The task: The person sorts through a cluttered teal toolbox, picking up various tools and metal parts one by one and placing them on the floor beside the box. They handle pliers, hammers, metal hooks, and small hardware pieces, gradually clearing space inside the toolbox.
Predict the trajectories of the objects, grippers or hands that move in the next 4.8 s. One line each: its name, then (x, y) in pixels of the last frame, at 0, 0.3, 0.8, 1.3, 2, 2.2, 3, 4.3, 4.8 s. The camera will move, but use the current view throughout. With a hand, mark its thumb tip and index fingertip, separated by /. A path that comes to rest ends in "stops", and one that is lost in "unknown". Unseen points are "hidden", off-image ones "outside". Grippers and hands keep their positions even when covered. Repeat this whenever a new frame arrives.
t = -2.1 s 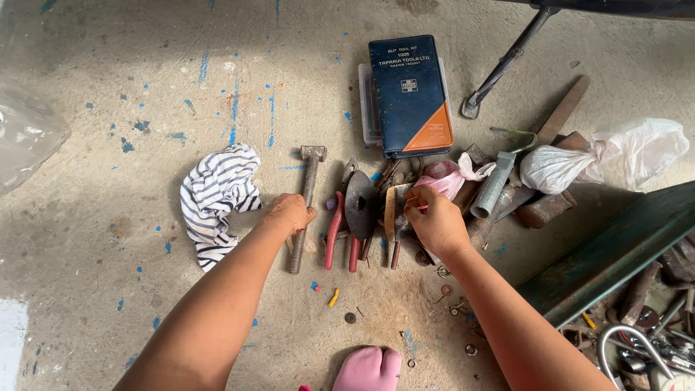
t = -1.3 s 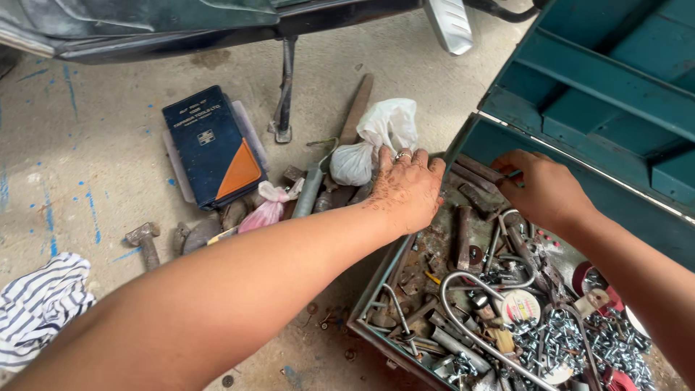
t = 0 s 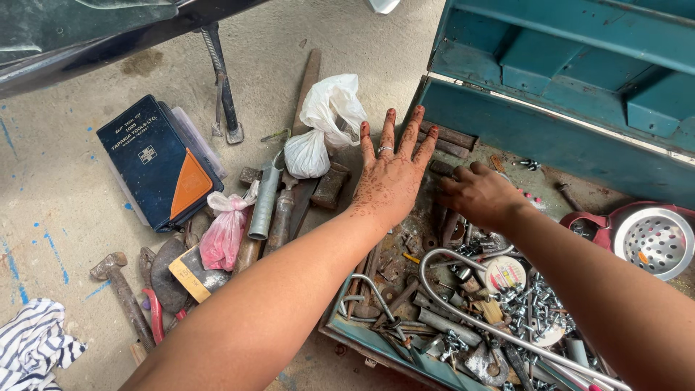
flat-tipped steel chisel: (448, 225) (471, 216) (522, 179) (260, 209) (120, 337) (92, 344) (97, 332) (102, 323) (102, 323)
left hand: (400, 172)/(433, 127) (396, 170)/(432, 130) (429, 181)/(433, 129) (288, 163)/(297, 185) (137, 317)/(140, 320) (111, 340)/(109, 343) (99, 303)/(99, 298) (422, 188)/(424, 139) (416, 184)/(416, 153)
right hand: (472, 205)/(431, 196) (495, 212)/(484, 188) (530, 181)/(511, 212) (301, 249)/(302, 250) (198, 285)/(198, 272) (197, 299)/(200, 288) (225, 275)/(225, 265) (501, 199)/(494, 168) (464, 202)/(474, 184)

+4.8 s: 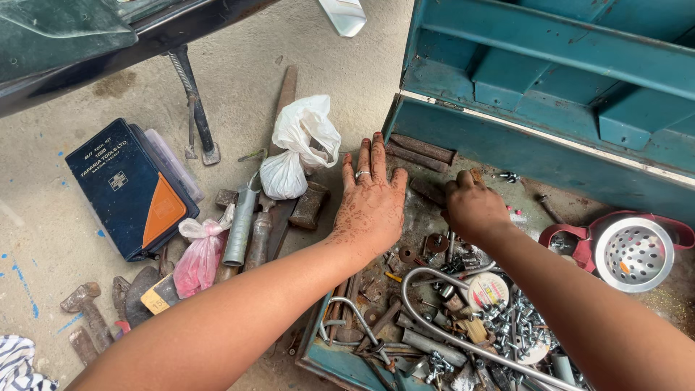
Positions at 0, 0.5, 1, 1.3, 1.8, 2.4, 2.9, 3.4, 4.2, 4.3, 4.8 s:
short thick dark chisel: (429, 193) (427, 199) (416, 216) (407, 221) (268, 231) (82, 354) outside (96, 380) (68, 377) stops
left hand: (393, 201)/(391, 170) (399, 204)/(391, 167) (424, 243)/(429, 158) (399, 222)/(404, 203) (309, 216)/(305, 205) (117, 331)/(123, 332) (87, 377)/(75, 387) (92, 378)/(77, 376) (186, 239)/(166, 223) (230, 226)/(214, 207) (386, 181)/(364, 141)
right hand: (444, 214)/(453, 195) (427, 204)/(454, 224) (423, 201)/(414, 217) (418, 202)/(405, 211) (355, 190)/(347, 194) (170, 295)/(165, 277) (109, 348)/(100, 322) (126, 359)/(109, 332) (361, 226)/(341, 192) (397, 214)/(382, 186) (462, 196)/(459, 162)

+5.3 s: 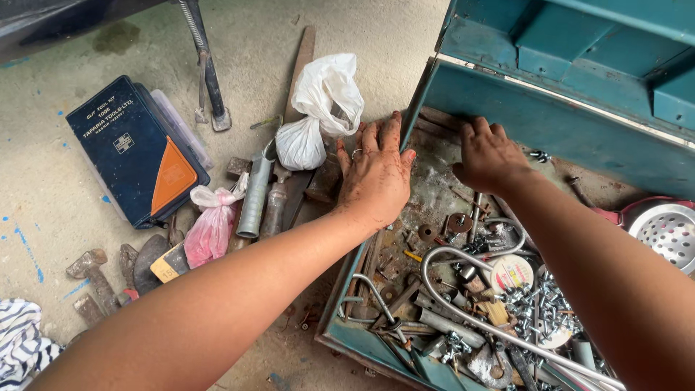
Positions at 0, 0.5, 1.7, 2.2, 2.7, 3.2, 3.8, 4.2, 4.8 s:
rusty mushroom-headed chisel: (445, 121) (440, 121) (471, 224) (458, 197) (453, 183) (359, 167) (83, 304) (91, 330) (95, 315)
left hand: (410, 155)/(393, 115) (413, 156)/(398, 115) (458, 249)/(454, 168) (443, 223)/(418, 212) (445, 212)/(423, 204) (375, 192)/(339, 200) (107, 304)/(120, 316) (108, 326)/(102, 339) (135, 269)/(112, 261)
right hand: (454, 171)/(463, 123) (463, 145)/(468, 121) (484, 203)/(481, 192) (481, 130)/(464, 154) (435, 159)/(423, 160) (395, 156)/(378, 160) (195, 270)/(197, 270) (149, 308)/(155, 299) (254, 235)/(252, 221)

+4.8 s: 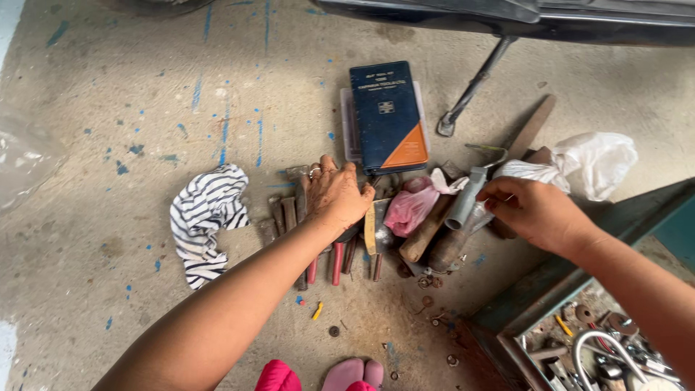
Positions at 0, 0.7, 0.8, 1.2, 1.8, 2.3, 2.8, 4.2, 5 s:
slender rusty steel punch: outside outside outside outside outside hidden (431, 187) (263, 242) hidden
left hand: (370, 189)/(348, 175) (663, 230)/(669, 184) (668, 227)/(675, 176) (665, 218)/(669, 166) (673, 237)/(684, 171) outside (432, 175)/(419, 159) (286, 221)/(282, 227) (616, 272)/(617, 242)
right hand: (487, 209)/(481, 198) (661, 241)/(657, 236) (642, 237)/(643, 232) (633, 229)/(639, 234) outside outside (527, 185)/(507, 187) (448, 263)/(437, 249) outside

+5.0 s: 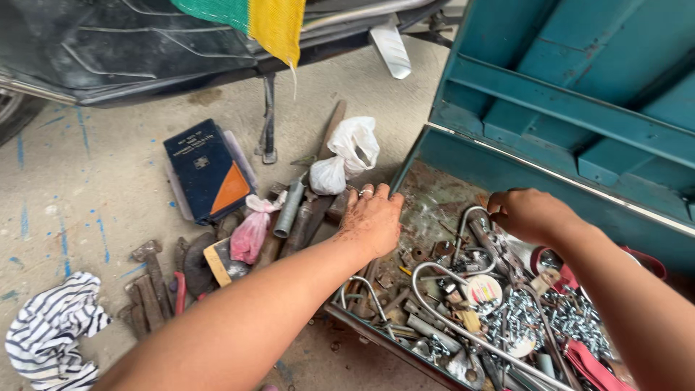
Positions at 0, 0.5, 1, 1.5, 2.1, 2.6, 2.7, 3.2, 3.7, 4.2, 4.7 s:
long rusty pincers: hidden hidden hidden (404, 269) (517, 209) (487, 201) (484, 199) (444, 183) (268, 121) (114, 290) (131, 350)
left hand: (395, 228)/(393, 205) (381, 207)/(361, 179) (372, 204)/(349, 201) (371, 204)/(349, 203) (366, 198)/(345, 196) (409, 165)/(410, 160) (443, 181)/(456, 193) (437, 164)/(452, 185) (258, 111)/(284, 139) (120, 282)/(138, 284) (143, 358)/(122, 366)
right hand: (493, 222)/(489, 215) (420, 248)/(396, 228) (384, 244)/(366, 233) (406, 247)/(398, 240) (525, 233)/(507, 238) (491, 235)/(471, 237) (487, 234)/(467, 237) (472, 231)/(454, 229) (342, 186)/(331, 180) (231, 243)/(227, 232) (237, 277)/(232, 270)

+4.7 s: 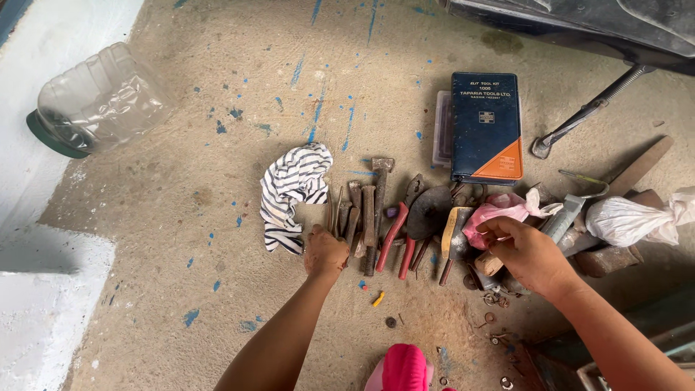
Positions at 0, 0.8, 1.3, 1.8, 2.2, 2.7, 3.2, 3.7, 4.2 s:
long rusty pincers: (337, 226) (356, 214) stops
long wooden-handled hammer: (689, 369) (689, 369) (689, 369) (689, 369) outside outside outside outside outside
left hand: (340, 239)/(321, 232) (580, 173)/(581, 135) outside outside outside outside outside outside outside
right hand: (491, 245)/(482, 231) outside outside outside/(668, 341) outside outside outside outside outside

